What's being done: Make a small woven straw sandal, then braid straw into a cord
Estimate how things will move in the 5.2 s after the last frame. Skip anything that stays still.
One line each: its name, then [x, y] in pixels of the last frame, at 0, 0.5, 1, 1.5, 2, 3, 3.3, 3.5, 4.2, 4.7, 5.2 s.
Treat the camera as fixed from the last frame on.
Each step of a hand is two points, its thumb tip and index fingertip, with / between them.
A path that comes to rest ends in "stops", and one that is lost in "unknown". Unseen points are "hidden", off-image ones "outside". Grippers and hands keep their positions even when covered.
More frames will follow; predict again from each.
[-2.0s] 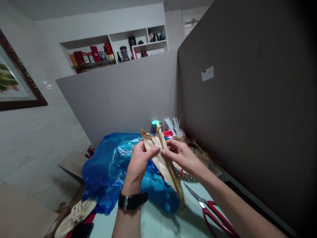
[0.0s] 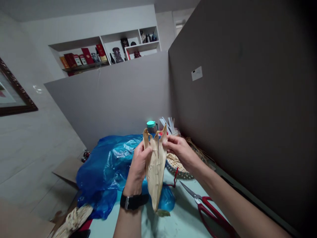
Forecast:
wide dried corn husk: [157, 169] [160, 181] [161, 183] [159, 171] [159, 173] [142, 169] [140, 166] [152, 173] [184, 207] outside outside
narrow corn husk strip: hidden hidden hidden hidden hidden [214, 146] [212, 152] [211, 153] [209, 164] stops
left hand: [157, 147]/[155, 142] [155, 142]/[150, 143] [157, 144]/[153, 146] [156, 144]/[155, 142] [159, 144]/[159, 141] [122, 144]/[126, 142] [129, 144]/[130, 147] [144, 144]/[145, 147] [163, 169]/[165, 170] [153, 186]/[153, 194] [151, 183]/[159, 193]
right hand: [161, 143]/[159, 144] [159, 147]/[161, 150] [159, 144]/[158, 144] [163, 139]/[162, 139] [161, 141]/[160, 143] [196, 148]/[186, 152] unknown

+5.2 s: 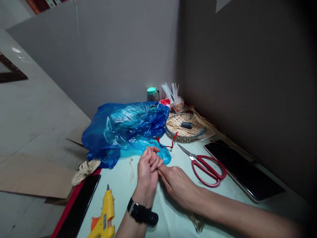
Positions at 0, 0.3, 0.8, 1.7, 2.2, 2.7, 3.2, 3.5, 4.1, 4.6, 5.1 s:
wide dried corn husk: [192, 217] [172, 197] [167, 190] [193, 153] [204, 151] [201, 187] [175, 183] [170, 179] [178, 178] [172, 178] [174, 174]
left hand: [149, 143]/[157, 151] [149, 142]/[154, 152] [175, 155]/[175, 162] [195, 172]/[202, 188] outside [204, 191]/[207, 183] [175, 153]/[174, 150] [167, 152]/[170, 153] [169, 157]/[167, 157] [166, 155]/[159, 150] [165, 154]/[162, 151]
right hand: [160, 172]/[156, 174] [158, 165]/[164, 176] [165, 146]/[164, 150] [194, 105]/[196, 111] [207, 99]/[210, 105] [192, 124]/[194, 129] [171, 140]/[164, 143] [167, 148]/[163, 147] [166, 151]/[167, 152] [164, 155]/[167, 156] [167, 151]/[167, 152]

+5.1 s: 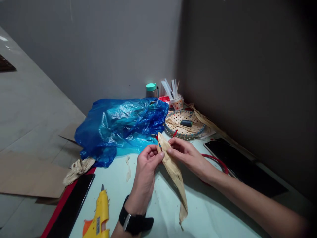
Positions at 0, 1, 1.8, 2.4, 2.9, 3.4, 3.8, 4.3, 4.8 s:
wide dried corn husk: [175, 173] [177, 177] [179, 182] [176, 182] [177, 182] [178, 181] [180, 182] [183, 187] [187, 184]
left hand: [165, 152]/[162, 149] [170, 157]/[166, 150] [169, 159]/[169, 153] [167, 157]/[165, 152] [171, 158]/[169, 151] [171, 156]/[168, 147] [173, 158]/[170, 150] [172, 161]/[174, 154] [167, 158]/[165, 154]
right hand: [167, 149]/[168, 150] [164, 157]/[166, 152] [168, 161]/[170, 156] [166, 158]/[170, 156] [165, 160]/[170, 156] [166, 157]/[170, 154] [167, 157]/[170, 155] [171, 159]/[172, 158] [168, 152]/[168, 153]

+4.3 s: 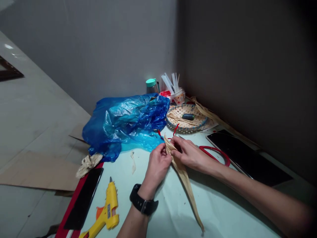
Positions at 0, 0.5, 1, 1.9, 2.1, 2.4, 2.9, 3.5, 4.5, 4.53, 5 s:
wide dried corn husk: [183, 177] [187, 174] [188, 169] [168, 158] [168, 156] [160, 156] [177, 168] [191, 171] [189, 182] [189, 183] [169, 174]
left hand: [173, 153]/[174, 147] [167, 150]/[166, 147] [167, 145]/[166, 141] [159, 140]/[157, 147] [154, 139]/[148, 146] [141, 136]/[136, 146] [162, 141]/[161, 147] [165, 149]/[172, 151] [172, 148]/[173, 146] [173, 149]/[173, 146] [167, 147]/[160, 141]
right hand: [172, 152]/[172, 151] [168, 145]/[168, 147] [168, 142]/[169, 143] [164, 154]/[165, 153] [164, 156]/[166, 158] [167, 171]/[173, 176] [167, 145]/[166, 148] [172, 149]/[173, 151] [170, 140]/[173, 145] [169, 140]/[173, 145] [165, 151]/[167, 150]

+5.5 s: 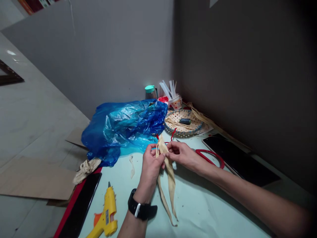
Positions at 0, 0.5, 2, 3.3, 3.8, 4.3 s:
wide dried corn husk: [170, 177] [174, 178] [173, 167] [168, 176] [164, 176] [173, 176]
right hand: [164, 155]/[166, 155] [168, 158]/[168, 156] [164, 151]/[165, 154] [159, 156]/[155, 146] [159, 148]/[163, 153] [161, 146]/[164, 151]

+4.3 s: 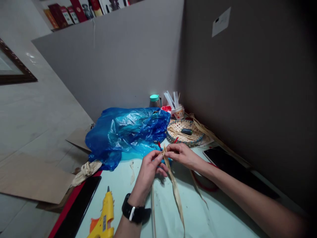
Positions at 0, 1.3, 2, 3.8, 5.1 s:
wide dried corn husk: [173, 185] [171, 187] [174, 185] [165, 185] [157, 178]
right hand: [164, 154]/[166, 159] [163, 155]/[169, 161] [164, 153]/[168, 159] [161, 165]/[167, 172] [177, 142]/[178, 145]

